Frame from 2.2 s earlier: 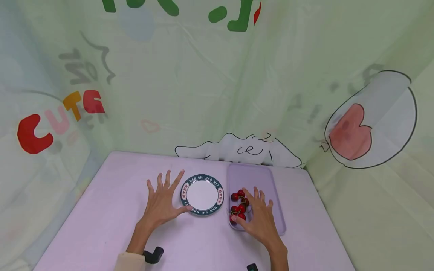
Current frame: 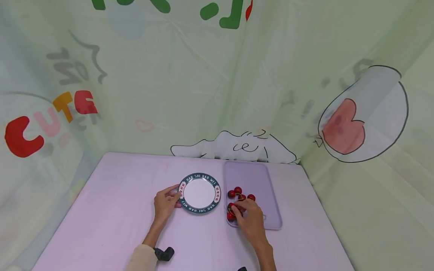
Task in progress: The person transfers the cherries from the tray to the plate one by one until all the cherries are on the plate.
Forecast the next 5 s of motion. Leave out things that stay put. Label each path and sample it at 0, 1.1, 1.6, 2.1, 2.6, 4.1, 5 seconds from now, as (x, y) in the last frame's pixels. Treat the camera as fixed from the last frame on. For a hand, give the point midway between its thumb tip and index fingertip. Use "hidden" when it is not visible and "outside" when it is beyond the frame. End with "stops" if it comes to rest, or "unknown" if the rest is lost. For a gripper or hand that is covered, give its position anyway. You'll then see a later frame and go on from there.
right hand: (243, 206) (237, 212) (238, 212) (240, 213) (243, 212) (261, 208) (262, 208)

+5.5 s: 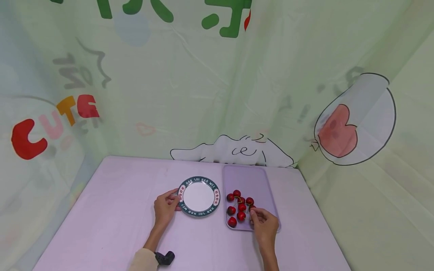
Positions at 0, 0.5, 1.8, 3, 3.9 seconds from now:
pair of red cherries on joined stems: (241, 212) (242, 210) (226, 205) (211, 204) (205, 205)
right hand: (261, 209) (262, 208) (248, 204) (232, 202) (226, 203)

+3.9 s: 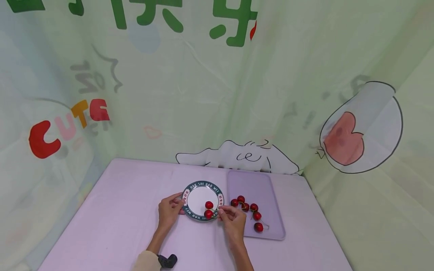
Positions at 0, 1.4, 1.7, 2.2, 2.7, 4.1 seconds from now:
pair of red cherries on joined stems: (209, 209) (202, 210) (200, 209) (200, 210) (198, 209) (196, 207)
right hand: (230, 208) (222, 206) (221, 206) (219, 205) (217, 205) (213, 208)

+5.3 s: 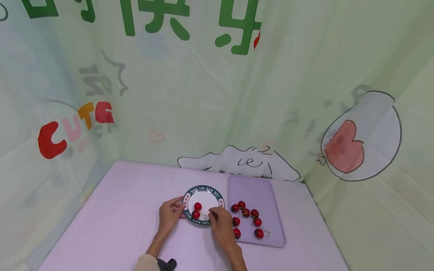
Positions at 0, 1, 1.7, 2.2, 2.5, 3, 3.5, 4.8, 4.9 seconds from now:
right hand: (218, 212) (232, 209) (249, 208) (259, 209) (264, 211) (275, 213) (282, 218) (279, 232) (279, 232)

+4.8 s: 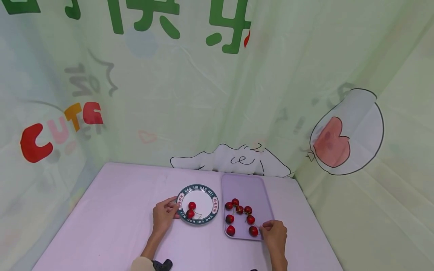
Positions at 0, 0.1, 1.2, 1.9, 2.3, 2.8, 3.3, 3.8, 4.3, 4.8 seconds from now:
pair of red cherries on joined stems: (252, 226) (252, 226) (252, 226) (249, 225) (249, 224) (249, 224) (247, 223) (245, 221) (243, 221) (240, 219)
right hand: (272, 227) (272, 227) (271, 227) (268, 223) (268, 223) (268, 222) (267, 222) (265, 221) (263, 220) (261, 219)

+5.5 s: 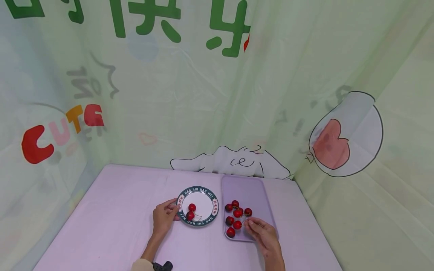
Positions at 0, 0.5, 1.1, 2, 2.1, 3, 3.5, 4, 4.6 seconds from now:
pair of red cherries on joined stems: (238, 219) (235, 218) (230, 216) (222, 213) (221, 213) (212, 213) (209, 215) (207, 215) (205, 216)
right hand: (259, 220) (256, 218) (251, 217) (242, 212) (242, 212) (231, 211) (228, 213) (227, 213) (224, 214)

